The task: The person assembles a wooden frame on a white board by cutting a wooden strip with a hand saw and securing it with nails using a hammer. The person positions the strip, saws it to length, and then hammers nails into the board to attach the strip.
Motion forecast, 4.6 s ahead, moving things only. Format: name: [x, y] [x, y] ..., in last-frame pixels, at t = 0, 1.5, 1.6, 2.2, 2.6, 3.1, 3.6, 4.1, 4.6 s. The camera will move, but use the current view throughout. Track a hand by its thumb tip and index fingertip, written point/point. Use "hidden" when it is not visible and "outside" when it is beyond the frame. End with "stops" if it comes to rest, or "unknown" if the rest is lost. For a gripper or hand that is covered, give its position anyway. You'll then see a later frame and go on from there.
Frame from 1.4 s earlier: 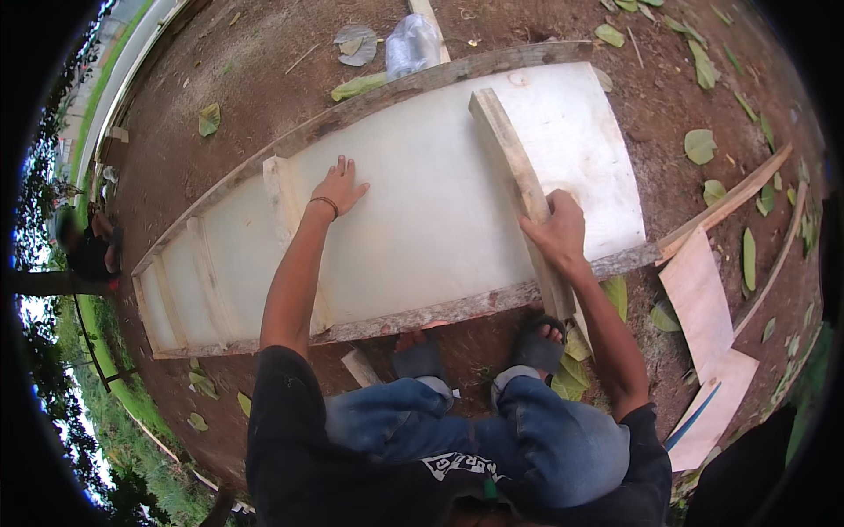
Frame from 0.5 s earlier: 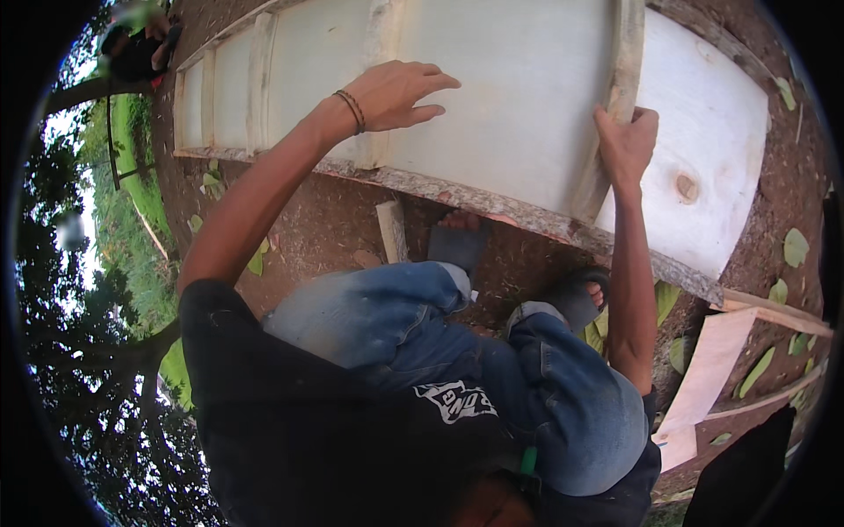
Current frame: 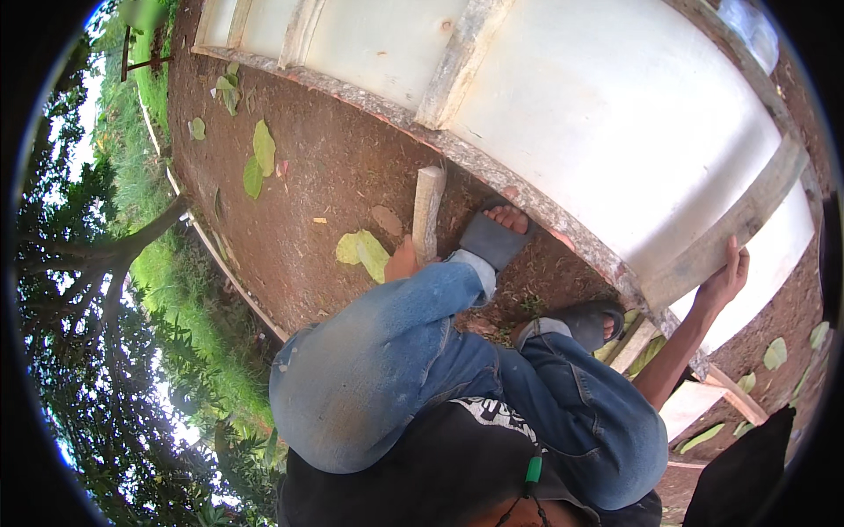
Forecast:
short thick wooden block: [732, 231] [588, 404] [586, 403] [601, 407] stops
long wooden strip: [427, 217] [710, 186] [709, 187] [720, 187] [724, 187] [758, 220] [779, 275] [780, 270] [754, 191]
left hand: [435, 261]/[410, 241] [757, 164]/[747, 103] [757, 165]/[745, 103] [752, 173]/[738, 156] [753, 144]/[735, 132] [789, 195]/[776, 182] [802, 268]/[796, 244] [801, 274]/[797, 243] [785, 163]/[770, 158]
right hand: [735, 239]/[731, 235] [563, 405]/[563, 411] [560, 404]/[561, 410] [620, 334]/[665, 333] [614, 281]/[669, 274] [641, 304]/[683, 303] [688, 345]/[709, 348] [687, 348]/[707, 352] [639, 267]/[670, 269]

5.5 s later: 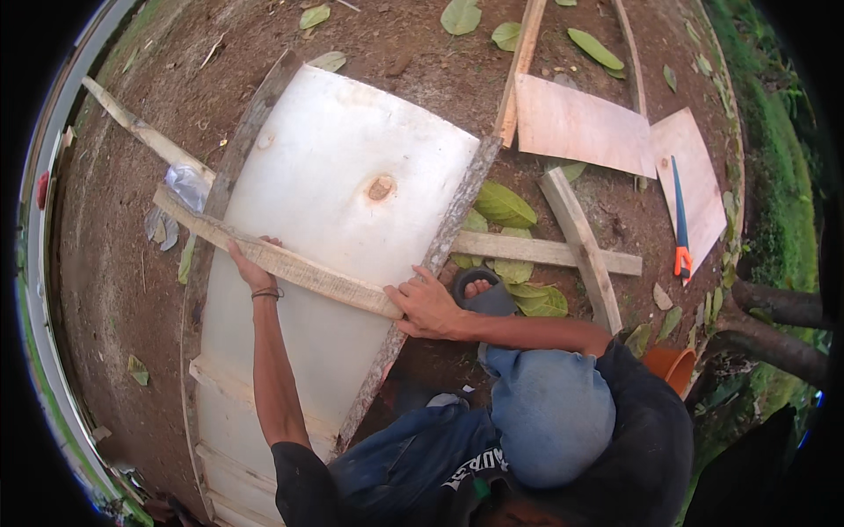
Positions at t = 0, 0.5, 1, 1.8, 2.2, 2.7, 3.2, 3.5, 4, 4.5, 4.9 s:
long wooden strip: [274, 261] [271, 255] [258, 265] [257, 270] [256, 262] [268, 276] [264, 254] [278, 205] [549, 162] [504, 203] [482, 220]
left hand: [227, 242]/[257, 232] [229, 242]/[260, 231] [189, 246]/[204, 232] [187, 246]/[198, 270] [189, 238]/[204, 257] [181, 247]/[199, 244] [197, 217]/[221, 225] [222, 134]/[237, 157] [587, 160]/[549, 138] [538, 210]/[507, 190] [523, 218]/[494, 199]
right hand: [401, 322]/[392, 289] [400, 318]/[406, 296] [399, 331]/[402, 307] [403, 333]/[404, 305] [400, 329]/[401, 303] [397, 332]/[395, 303] [398, 328]/[401, 303] [394, 339]/[403, 312] [547, 295]/[561, 260] [637, 290]/[649, 283] [653, 280]/[671, 268]

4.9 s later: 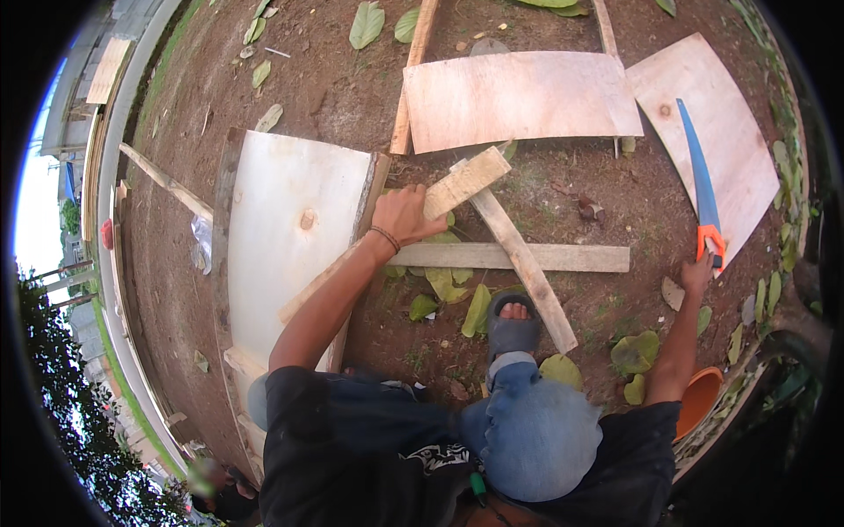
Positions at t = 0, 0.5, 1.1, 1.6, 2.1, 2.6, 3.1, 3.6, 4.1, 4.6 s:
long wooden strip: [393, 231] [396, 238] [395, 238] [397, 237] [400, 238] [400, 238] [399, 241] [404, 236] [399, 240] [407, 243]
hand saw with orange handle: [704, 198] [677, 247] [483, 256] [476, 260] [469, 246] [468, 251] [463, 242] [460, 220] [471, 250] [455, 218]
left hand: [440, 220]/[409, 205] [447, 221]/[418, 204] [442, 202]/[430, 202] [437, 194]/[432, 199] [438, 197]/[431, 205] [435, 198]/[430, 206] [432, 194]/[426, 210] [438, 189]/[432, 208] stops
right hand: [680, 264]/[704, 247] [679, 304]/[676, 304] [527, 320]/[536, 324] [524, 332]/[538, 337] [518, 329]/[533, 333] [520, 340]/[533, 344] [521, 322]/[534, 329] [519, 301]/[532, 309] [535, 328]/[547, 335] [515, 282]/[527, 293]

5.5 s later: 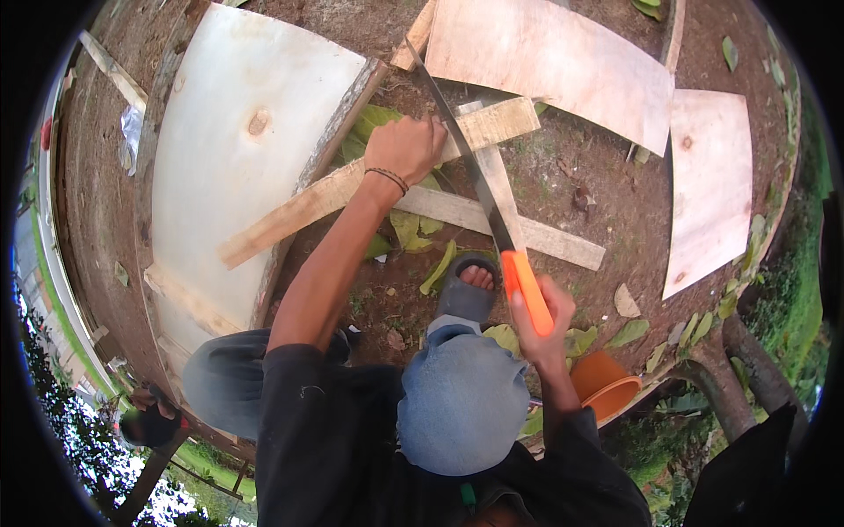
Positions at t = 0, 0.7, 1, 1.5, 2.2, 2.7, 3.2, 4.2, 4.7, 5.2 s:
long wooden strip: [374, 171] [379, 169] [383, 167] [377, 170] [366, 176] [373, 174] [384, 173] [360, 194] [411, 143] [385, 98]
hand saw with orange handle: [487, 200] [485, 186] [476, 144] [515, 258] [513, 228] [507, 216] [467, 142] [434, 194] [529, 207] [690, 312]
left hand: [439, 121]/[419, 141] [441, 122]/[423, 142] [445, 119]/[425, 138] [445, 120]/[425, 142] [450, 132]/[432, 151] [447, 121]/[427, 144] [450, 130]/[431, 144] [395, 208]/[401, 156] [471, 155]/[469, 88] [522, 71]/outside
right hand: [523, 309]/[528, 318] [518, 287]/[524, 297] [524, 284]/[533, 296] [540, 330]/[545, 338] [537, 307]/[543, 318] [525, 287]/[532, 294] [489, 226]/[501, 243] [439, 273]/[453, 280] [516, 392]/[545, 382] [589, 411]/[562, 398]

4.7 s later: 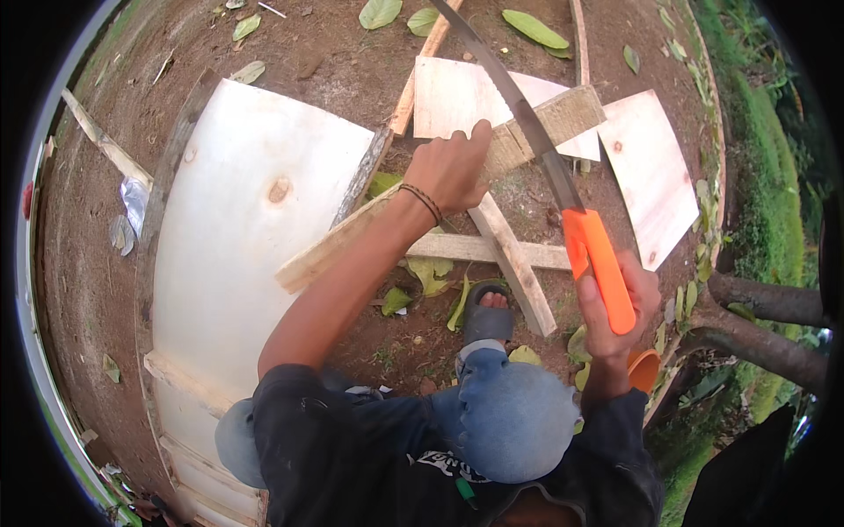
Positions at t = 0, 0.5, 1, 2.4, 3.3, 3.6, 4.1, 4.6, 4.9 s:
long wooden strip: [438, 184] [434, 140] [378, 177] [410, 273] [442, 266] stops
hand saw with orange handle: [554, 169] [656, 193] [618, 302] [418, 284] [431, 263] [405, 306] [388, 337] [393, 341] [404, 304]
left hand: [483, 186]/[475, 136] [522, 110]/[457, 63] [365, 132]/[350, 135] [319, 275]/[319, 231] [368, 211]/[344, 197] [367, 213]/[346, 195] [349, 215]/[346, 202] [352, 208]/[348, 194] [346, 216]/[344, 202]
right hand: [591, 283]/[602, 282] [639, 288]/[617, 298] [588, 369]/[576, 373] [402, 348]/[404, 346] [410, 333]/[403, 335] [381, 385]/[378, 396] [352, 426]/[354, 433] [368, 432]/[368, 441] [375, 404]/[374, 417]

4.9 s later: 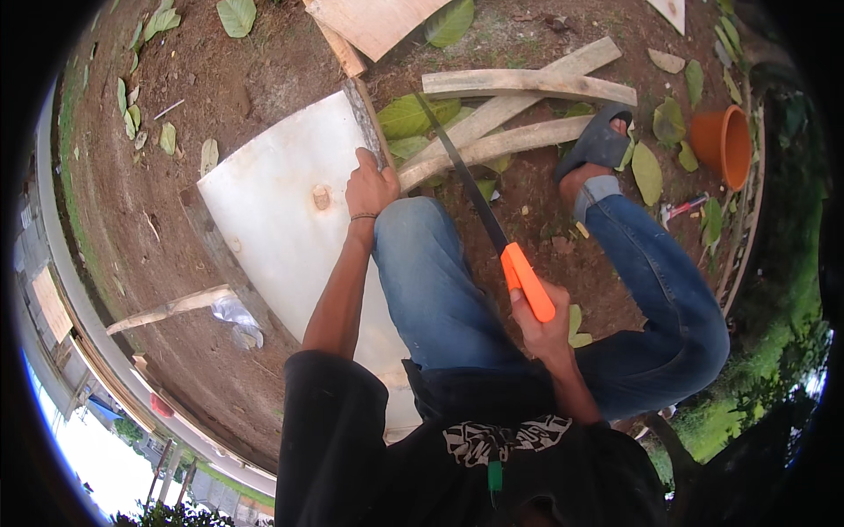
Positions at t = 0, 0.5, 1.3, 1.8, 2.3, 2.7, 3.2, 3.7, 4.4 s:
long wooden strip: [494, 145] [491, 150] [495, 149] [494, 148] [491, 149] [495, 146] [492, 139] [492, 134] [477, 135]
hand saw with orange handle: [484, 211] [507, 258] [481, 209] [497, 225] [508, 254] [482, 213] [504, 239] [513, 242] [487, 257]
left hand: [383, 175]/[370, 167] [381, 176]/[369, 170] [385, 175]/[372, 168] [380, 174]/[369, 168] [379, 176]/[368, 170] [378, 170]/[368, 165] [383, 172]/[373, 166] [381, 171]/[367, 166] [373, 162]/[358, 153]
right hand: [518, 311]/[524, 321] [536, 334]/[536, 335] [521, 305]/[520, 308] [530, 312]/[534, 323] [534, 323]/[534, 331] [514, 299]/[516, 307] [533, 320]/[539, 329] [547, 324]/[549, 333] [519, 326]/[522, 332]

